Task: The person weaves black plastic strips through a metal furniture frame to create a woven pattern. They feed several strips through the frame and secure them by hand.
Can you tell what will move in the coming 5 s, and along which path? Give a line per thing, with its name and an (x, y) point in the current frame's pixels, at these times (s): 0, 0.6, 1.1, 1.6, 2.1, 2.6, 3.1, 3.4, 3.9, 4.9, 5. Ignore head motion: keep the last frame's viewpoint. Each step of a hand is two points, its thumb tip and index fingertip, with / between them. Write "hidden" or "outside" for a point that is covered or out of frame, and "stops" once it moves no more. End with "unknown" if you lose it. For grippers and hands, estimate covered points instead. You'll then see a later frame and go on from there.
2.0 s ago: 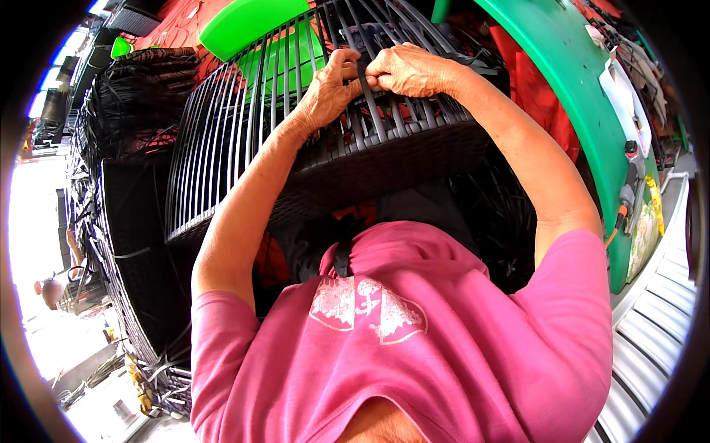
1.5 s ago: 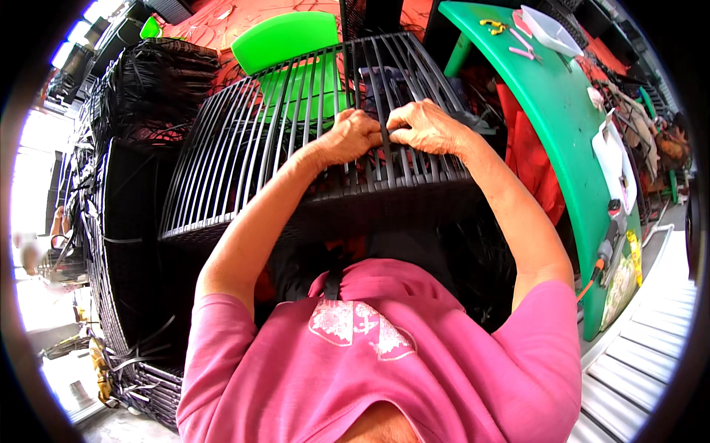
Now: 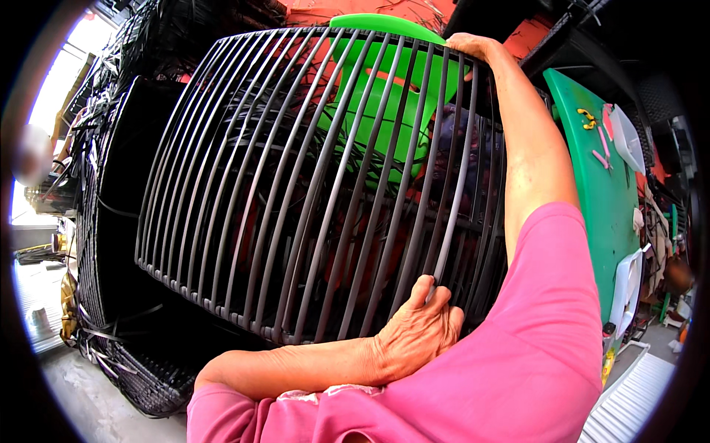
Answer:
bundle of black plastic strips: hidden hidden hidden hidden hidden (484, 311) (490, 286) (465, 310) (438, 332) (477, 287) (477, 285)
left hand: (438, 333)/(437, 326) (431, 361)/(428, 355) (432, 360)/(426, 364) (433, 358)/(432, 359) (449, 343)/(445, 338) (452, 307)/(454, 304) (460, 274)/(459, 273) (436, 310)/(420, 302) (425, 316)/(427, 301) (430, 252)/(438, 220) (428, 251)/(439, 217)
right hand: (433, 50)/(443, 62) (450, 25)/(455, 47) (440, 28)/(448, 27) (452, 41)/(464, 50) (441, 31)/(458, 47) (491, 269)/(488, 251) (472, 295)/(488, 257) (454, 310)/(456, 270) (426, 328)/(423, 325) (474, 239)/(465, 258) (472, 237)/(464, 256)

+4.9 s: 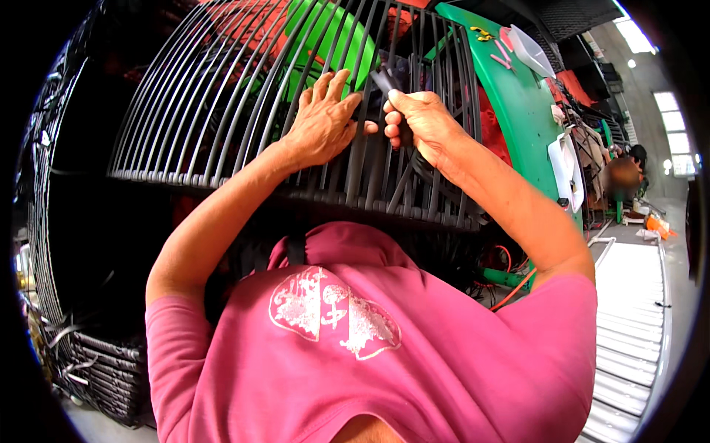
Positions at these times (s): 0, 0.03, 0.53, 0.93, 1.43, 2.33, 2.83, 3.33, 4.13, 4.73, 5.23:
bundle of black plastic strips: (406, 133) (406, 133) (402, 142) (400, 147) (401, 156) (383, 149) (344, 101) (365, 99) (361, 130) (356, 121) (327, 79)
left hand: (356, 125)/(355, 97) (354, 124)/(356, 93) (367, 127)/(360, 98) (370, 132)/(368, 94) (360, 133)/(364, 99) (340, 114)/(347, 103) (296, 77)/(302, 66) (319, 86)/(326, 70) (343, 82)/(338, 71) (313, 88)/(329, 73) (296, 59)/(300, 51)
right hand: (388, 91)/(386, 109) (386, 92)/(385, 109) (380, 104)/(380, 117) (371, 112)/(371, 127) (363, 125)/(368, 139) (363, 124)/(368, 139) (322, 141)/(337, 66) (357, 70)/(352, 91) (336, 96)/(336, 108) (335, 102)/(339, 103) (323, 69)/(322, 63)

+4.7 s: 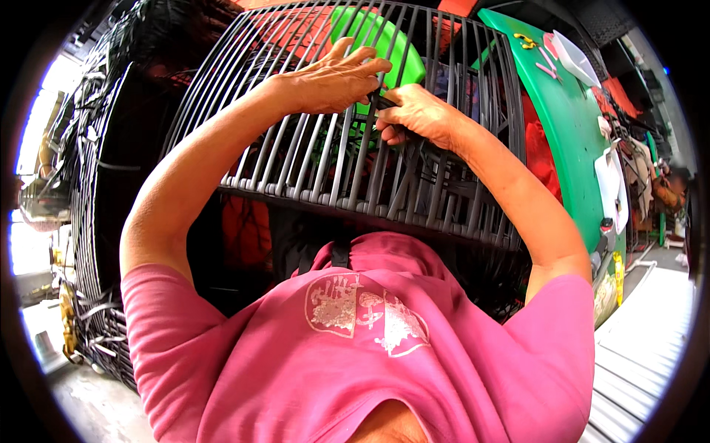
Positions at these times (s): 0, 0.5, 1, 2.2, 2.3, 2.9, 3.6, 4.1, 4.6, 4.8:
bundle of black plastic strips: (402, 133) (371, 92) (381, 96) (369, 90) (359, 88) (363, 90) (357, 84) (347, 75) (336, 64) (346, 77)
left hand: (359, 99)/(374, 85) (341, 72)/(344, 65) (346, 57)/(340, 32) (353, 96)/(359, 88) (347, 97)/(352, 87) (349, 94)/(354, 91) (353, 101)/(357, 96) (360, 93)/(360, 91) (312, 64)/(315, 58) (289, 49)/(285, 23)
right hand: (380, 114)/(385, 115) (367, 83)/(367, 76) (361, 75)/(367, 90) (360, 98)/(374, 107) (357, 97)/(370, 106) (355, 101)/(364, 103) (355, 93)/(352, 64) (361, 98)/(359, 68) (326, 66)/(331, 76) (333, 58)/(337, 76)

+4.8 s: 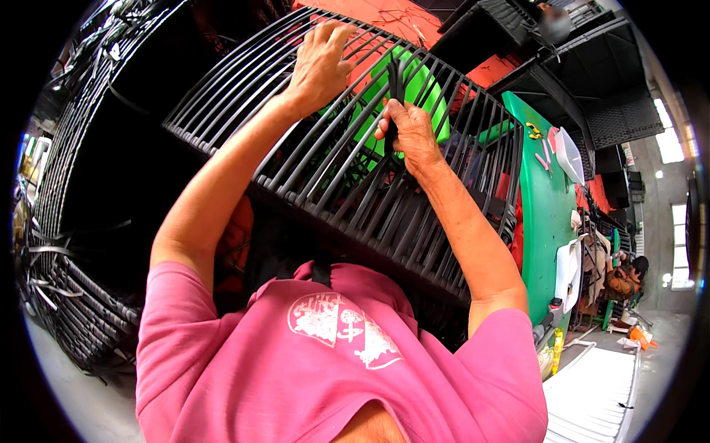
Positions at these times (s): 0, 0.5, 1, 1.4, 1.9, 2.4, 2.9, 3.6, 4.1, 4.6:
bundle of black plastic strips: (393, 120) (388, 132) (381, 140) (379, 139) (373, 122) (353, 92) (359, 116) (360, 117) (350, 125) (365, 124)
left hand: (355, 70)/(366, 44) (370, 107)/(364, 102) (374, 111)/(385, 99) (363, 100)/(374, 97) (353, 92)/(356, 91) (338, 61)/(341, 52) (322, 99)/(331, 89) (331, 97)/(335, 85) (328, 101)/(336, 87) (328, 100)/(332, 79)
right hand: (391, 98)/(384, 114) (389, 104)/(382, 118) (368, 116)/(368, 123) (365, 121)/(370, 128) (375, 110)/(374, 111) (341, 75)/(340, 94) (355, 88)/(350, 106) (356, 93)/(349, 103) (332, 104)/(335, 115) (368, 93)/(364, 110)

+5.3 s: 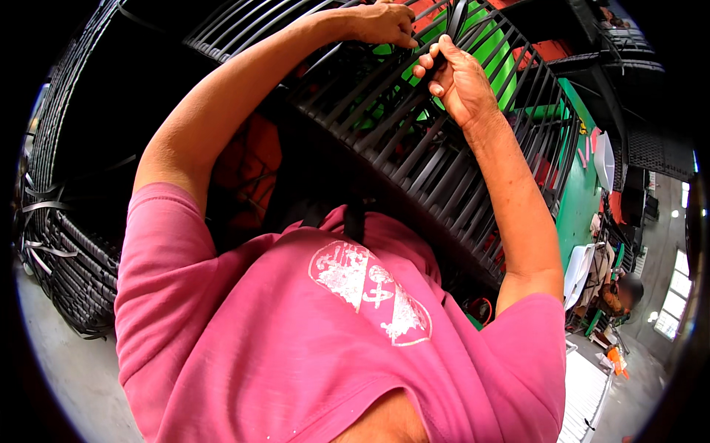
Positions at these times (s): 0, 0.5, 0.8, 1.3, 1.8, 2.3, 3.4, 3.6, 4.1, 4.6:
bundle of black plastic strips: (437, 64) (432, 64) (422, 66) (411, 73) (414, 73) (402, 62) (401, 45) (396, 46) (391, 48) (383, 27)
left hand: (411, 44)/(408, 43) (415, 42)/(399, 37) (409, 39)/(403, 36) (402, 38)/(418, 36) (392, 31)/(419, 25) (371, 4)/(383, 1) (394, 14)/(392, 8) (401, 14)/(397, 9) (376, 15)/(401, 9) (372, 8)/(377, 1)
right hand: (448, 37)/(435, 54) (434, 36)/(424, 40) (418, 43)/(415, 47) (396, 47)/(394, 52) (397, 50)/(395, 54) (425, 37)/(419, 38) (413, 18)/(398, 22) (400, 19)/(388, 24) (382, 21)/(383, 24) (400, 16)/(385, 12)

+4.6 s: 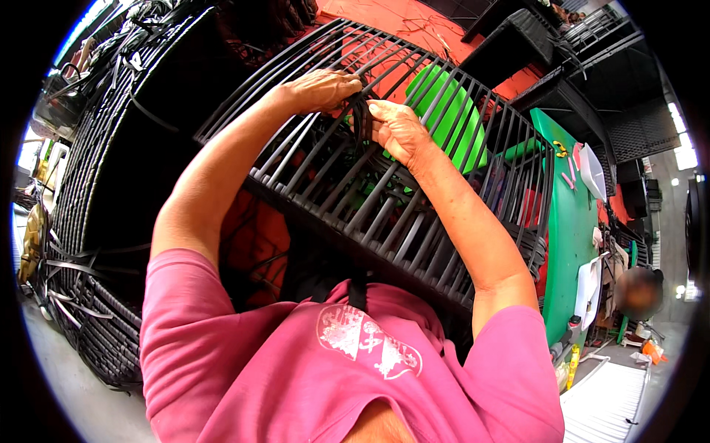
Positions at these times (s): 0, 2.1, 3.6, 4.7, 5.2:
bundle of black plastic strips: (361, 116) (349, 114) (337, 94) (304, 80) (305, 75)
left hand: (349, 99)/(353, 91) (358, 87)/(340, 89) (323, 72)/(331, 68) (297, 48)/(301, 54) (321, 30)/(323, 38)
right hand: (372, 104)/(360, 102) (343, 93)/(337, 98) (336, 72)/(331, 79) (319, 82)/(324, 83) (300, 42)/(295, 59)

